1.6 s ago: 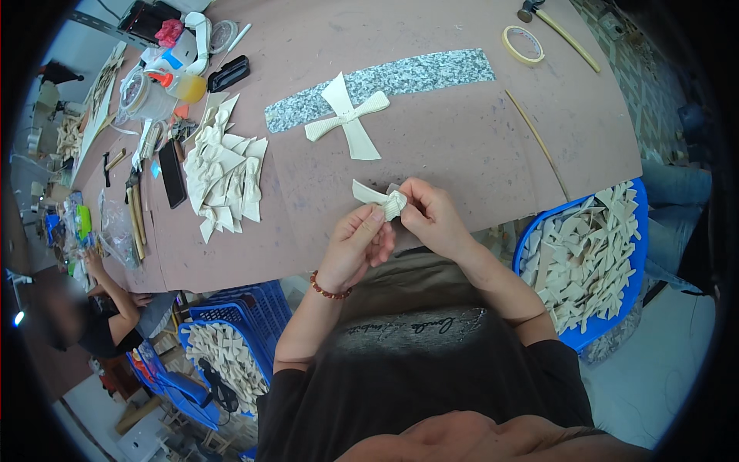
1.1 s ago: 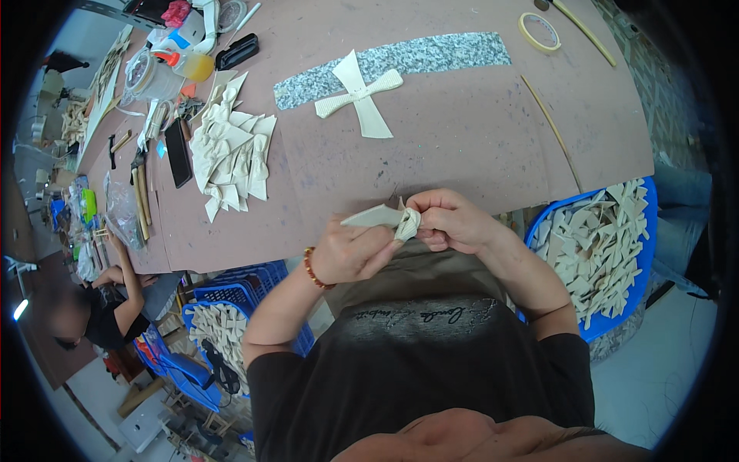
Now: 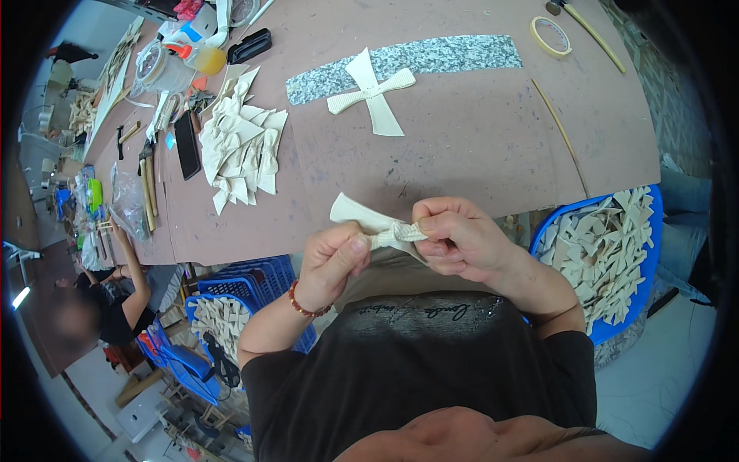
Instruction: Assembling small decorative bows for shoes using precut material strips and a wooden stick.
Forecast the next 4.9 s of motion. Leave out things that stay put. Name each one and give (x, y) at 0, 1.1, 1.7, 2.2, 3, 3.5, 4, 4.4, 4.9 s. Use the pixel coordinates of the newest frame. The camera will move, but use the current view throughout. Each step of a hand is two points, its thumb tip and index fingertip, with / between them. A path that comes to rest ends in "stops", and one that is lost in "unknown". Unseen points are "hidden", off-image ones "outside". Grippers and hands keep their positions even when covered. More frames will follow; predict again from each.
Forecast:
cream fabric bow: (395, 233) (470, 167) (421, 186) (415, 223) (411, 176) (410, 175) (403, 174) (422, 177) (421, 180)
left hand: (361, 237)/(357, 263) (348, 172)/(343, 182) (410, 189)/(411, 203) (391, 238)/(381, 235) (401, 168)/(384, 175) (399, 170)/(385, 176) (394, 169)/(378, 175) (402, 172)/(404, 161) (418, 190)/(416, 178)
right hand: (418, 222)/(432, 235) (496, 153)/(497, 149) (432, 184)/(438, 189) (431, 206)/(449, 230) (424, 185)/(439, 186) (410, 179)/(420, 174) (415, 176)/(424, 172) (445, 175)/(453, 173) (431, 176)/(443, 182)

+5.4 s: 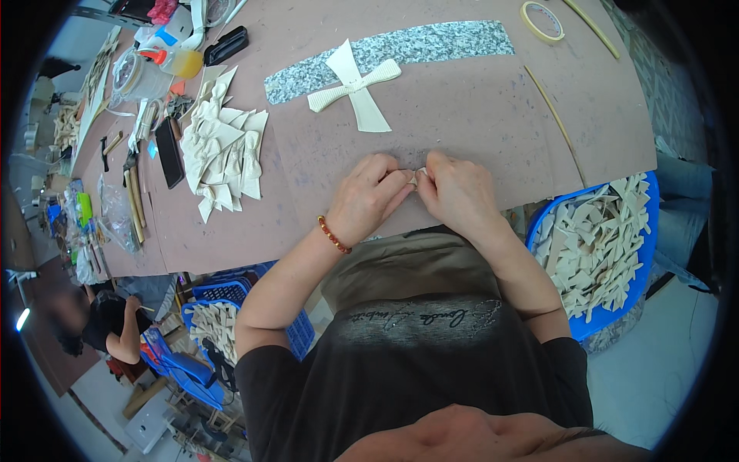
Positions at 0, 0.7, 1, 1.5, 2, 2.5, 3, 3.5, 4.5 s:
cream fabric bow: (416, 178) (407, 179) (408, 178) (413, 180) (411, 181) (402, 179) (416, 162) hidden hidden
cream fabric bow: (354, 85) (354, 85) (354, 85) (354, 85) (354, 85) (354, 85) (354, 85) (353, 85) (388, 97)
left hand: (406, 192)/(405, 180) (388, 195)/(394, 181) (384, 186)/(390, 167) (392, 183)/(386, 171) (399, 182)/(400, 175) (371, 168)/(364, 155) (392, 181)/(388, 166) (306, 123)/(295, 108) (385, 93)/(384, 67)
right hand: (426, 172)/(441, 177) (435, 176)/(436, 172) (434, 188)/(428, 181) (441, 176)/(438, 168) (421, 188)/(421, 173) (424, 188)/(424, 172) (449, 132)/(447, 121) (373, 115)/(385, 94) (545, 124)/(551, 117)

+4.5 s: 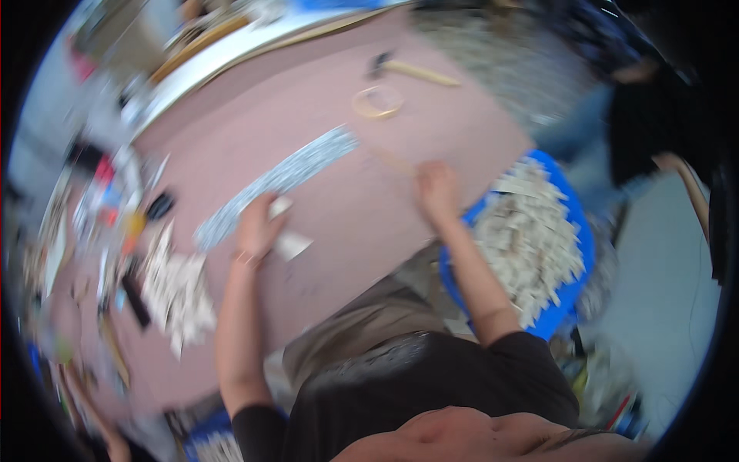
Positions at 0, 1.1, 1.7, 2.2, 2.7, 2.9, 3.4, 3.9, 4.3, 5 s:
cream fabric bow: (283, 225) (280, 246) (302, 272) (316, 281) (298, 276) (308, 280) (310, 287) (303, 286) (307, 288) (300, 282)
left hand: (281, 223)/(274, 203) (255, 236)/(256, 243) (301, 278)/(282, 261) (320, 267)/(318, 260) (293, 255)/(294, 259) (305, 259)/(303, 255) (313, 296)/(315, 287) (315, 293)/(307, 279) (315, 298)/(310, 292) (296, 288)/(294, 285)
right hand: (415, 182)/(418, 173) (315, 253)/(316, 233) (314, 261)/(318, 255) (318, 260)/(322, 257) (337, 271)/(324, 267) (336, 290)/(324, 290) (336, 295)/(328, 294) (317, 287)/(325, 282) (323, 288)/(323, 286) (315, 280)/(312, 275)

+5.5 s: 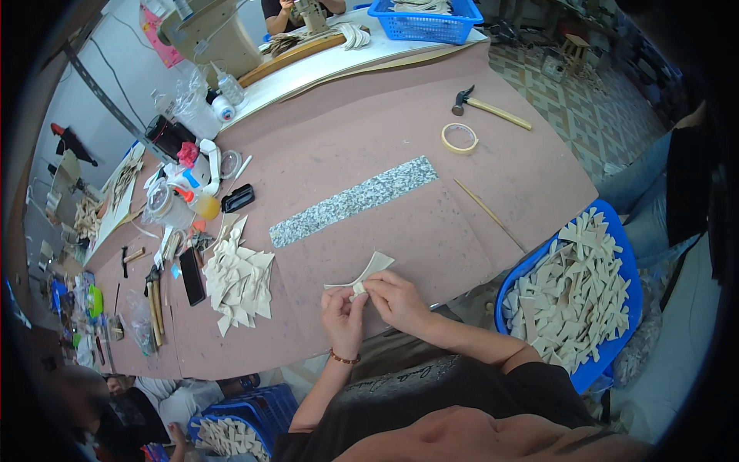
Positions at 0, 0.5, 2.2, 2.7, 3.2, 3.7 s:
cream fabric bow: (359, 284) (369, 300) (370, 306) (371, 306) (372, 303) (369, 299)
left hand: (363, 296)/(355, 292) (368, 308)/(351, 288) (364, 315)/(365, 309) (367, 315)/(367, 313) (367, 307)/(355, 302) (366, 304)/(356, 299)
right hand: (372, 291)/(367, 285) (373, 303)/(369, 306) (377, 305)/(376, 300) (378, 305)/(376, 302) (380, 302)/(376, 301) (380, 296)/(375, 295)

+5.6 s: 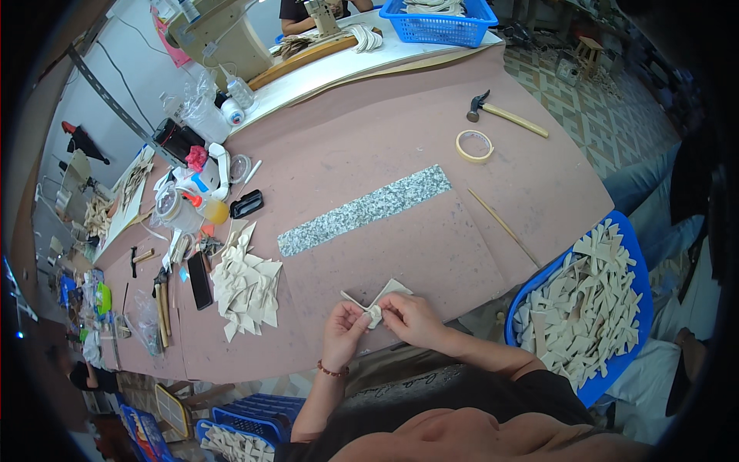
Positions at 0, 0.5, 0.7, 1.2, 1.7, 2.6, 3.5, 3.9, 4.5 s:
cream fabric bow: (374, 311) (374, 311) (374, 311) (375, 311) (374, 310) (380, 294) (380, 295) (384, 293) (404, 279)
left hand: (367, 316)/(360, 312) (367, 316)/(359, 312) (366, 316)/(359, 312) (367, 316)/(360, 312) (368, 315)/(361, 311) outside outside outside/(319, 453) (304, 238)/(329, 260)

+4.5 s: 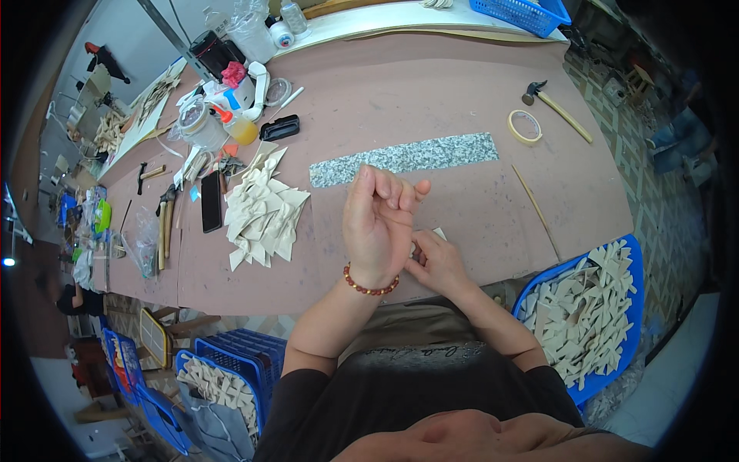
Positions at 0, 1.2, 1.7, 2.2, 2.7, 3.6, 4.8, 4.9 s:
cream fabric bow: (430, 238) (375, 239) (374, 245) (370, 244) (366, 247) (373, 230) (372, 270) (369, 269)
left hand: (355, 169)/(378, 197) (365, 251)/(364, 235) (362, 250)/(363, 240) (366, 248)/(365, 237) (362, 246)/(359, 245) (359, 237)/(361, 231) (369, 269)/(373, 257) (367, 275)/(369, 255)
right hand: (401, 261)/(408, 242) (381, 242)/(383, 236) (377, 251)/(380, 248) (375, 248)/(379, 246) (378, 241)/(380, 248) (379, 248)/(375, 236) (374, 271)/(373, 273) (369, 273)/(368, 275)

